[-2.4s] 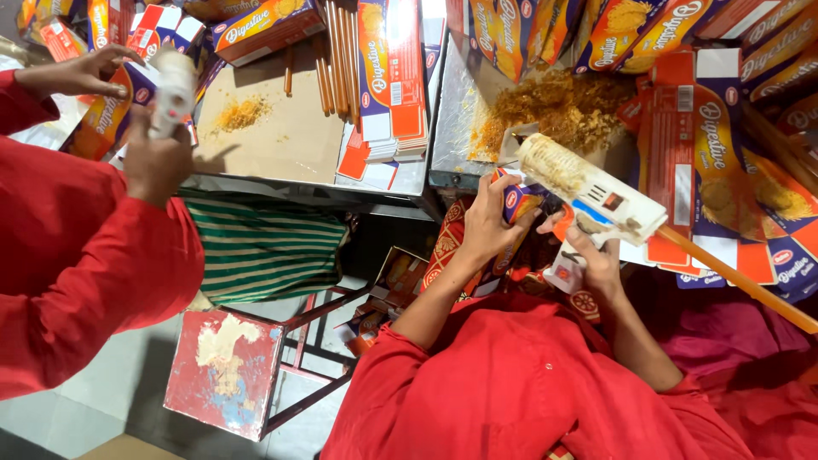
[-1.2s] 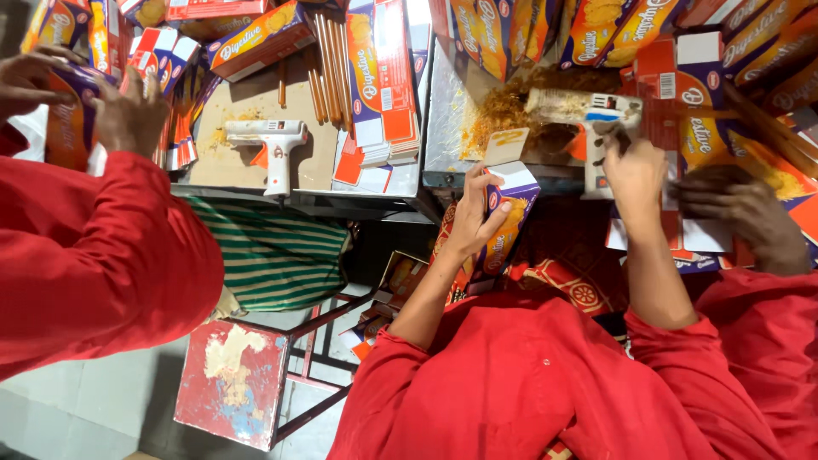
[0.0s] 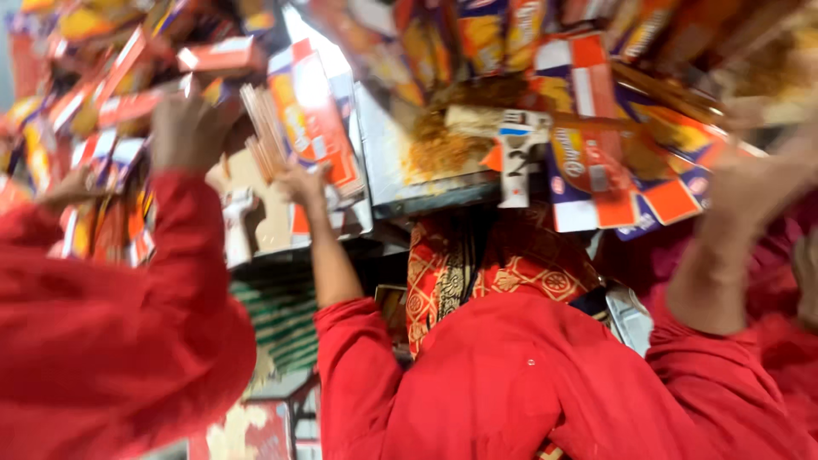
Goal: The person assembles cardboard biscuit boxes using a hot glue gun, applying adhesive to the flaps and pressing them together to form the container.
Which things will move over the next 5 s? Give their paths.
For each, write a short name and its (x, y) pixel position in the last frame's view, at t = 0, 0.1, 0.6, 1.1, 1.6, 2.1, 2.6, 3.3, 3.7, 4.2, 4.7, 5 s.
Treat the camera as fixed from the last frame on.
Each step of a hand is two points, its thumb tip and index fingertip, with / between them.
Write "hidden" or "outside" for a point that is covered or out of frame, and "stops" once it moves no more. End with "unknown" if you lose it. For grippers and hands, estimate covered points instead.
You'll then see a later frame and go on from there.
white hot glue gun with blue stripe: (509, 133) (509, 133) (509, 133) (509, 133) (509, 133) (509, 133) (509, 133) (509, 133) (509, 133) (509, 133) (485, 138) (483, 132)
orange and purple biscuit box: (313, 118) (313, 114) (337, 135) (429, 194) (458, 217) (456, 212) (467, 247) (448, 209) (443, 228) (422, 236) (404, 253) (407, 250)
left hand: (331, 161)/(275, 149) (325, 163)/(268, 149) (368, 209)/(361, 201) (440, 228)/(439, 221) (451, 240)/(451, 235) (445, 234)/(442, 238) (482, 286)/(481, 230) (475, 243)/(433, 199) (483, 248)/(456, 219) (467, 239)/(425, 216) (436, 229)/(393, 211) (437, 225)/(394, 209)
right hand: (726, 121)/(779, 88) (681, 119)/(715, 87) (474, 162)/(463, 137) (478, 185)/(487, 145) (469, 174)/(469, 126) (468, 167)/(473, 118) (507, 224)/(502, 220) (488, 214)/(507, 180) (488, 203)/(469, 187) (521, 183)/(542, 156) (526, 145)/(505, 141) (502, 118)/(478, 123)

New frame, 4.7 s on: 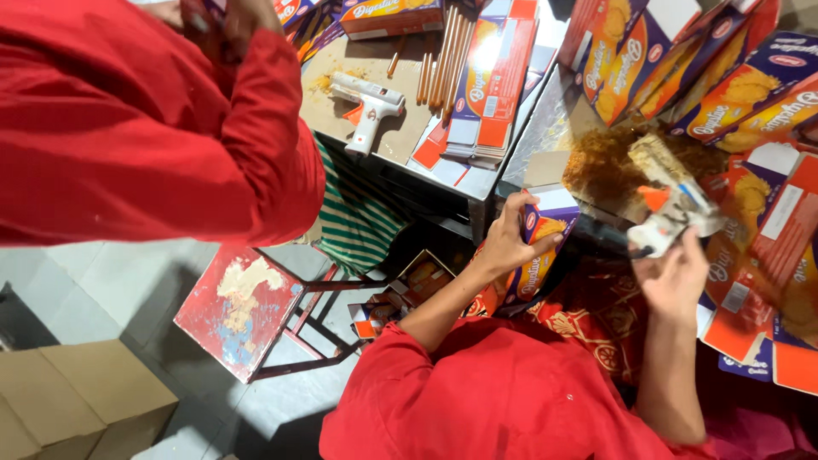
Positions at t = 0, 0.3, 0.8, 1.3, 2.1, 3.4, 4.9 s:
white hot glue gun with blue stripe: (674, 194) (676, 188) (674, 245) (674, 249) (683, 178) (681, 168) (681, 168)
orange and purple biscuit box: (539, 243) (542, 242) (558, 241) (578, 247) (575, 253) (627, 252) hidden
orange and purple biscuit box: (493, 77) (493, 77) (493, 77) (493, 77) (493, 77) (493, 77) (527, 204)
left hand: (558, 240)/(532, 198) (561, 237)/(533, 196) (577, 241)/(555, 199) (597, 253)/(580, 209) (578, 249)/(572, 214) (544, 196)/(536, 152) (525, 235)/(526, 224)
right hand: (695, 226)/(671, 207) (692, 187)/(663, 174) (638, 267)/(637, 241) (631, 272)/(623, 265) (683, 187)/(683, 186) (614, 285)/(645, 231) (565, 235)/(587, 208)

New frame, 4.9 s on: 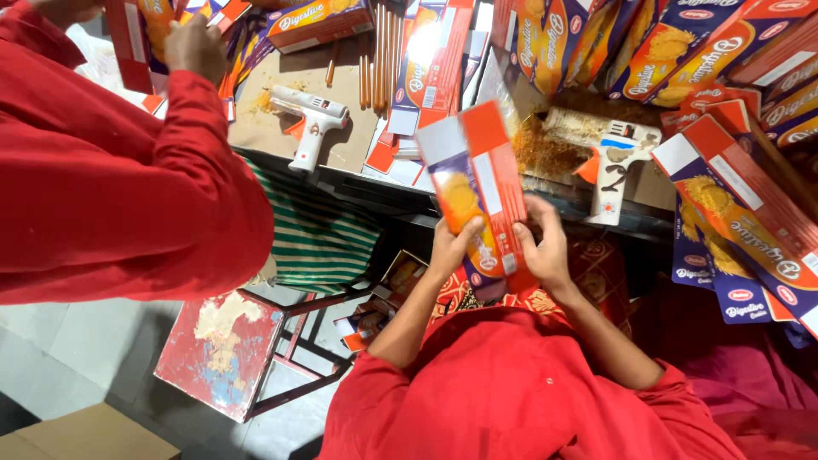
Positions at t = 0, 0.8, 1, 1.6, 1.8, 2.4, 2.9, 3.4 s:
orange and purple biscuit box: (476, 198) (566, 239) (554, 253) (530, 232) (520, 238) (530, 234) (561, 222) (583, 213)
left hand: (482, 227)/(482, 216) (515, 257)/(540, 233) (514, 301)/(553, 238) (541, 270)/(514, 207) (543, 271)/(531, 217) (547, 271)/(539, 232) (567, 251)/(554, 204) (585, 249)/(571, 195)
right hand: (517, 221)/(533, 190) (591, 263)/(590, 242) (586, 283)/(577, 263) (581, 253)/(594, 209) (567, 260)/(565, 220) (580, 274)/(606, 218) (596, 241)/(630, 195) (588, 225)/(606, 194)

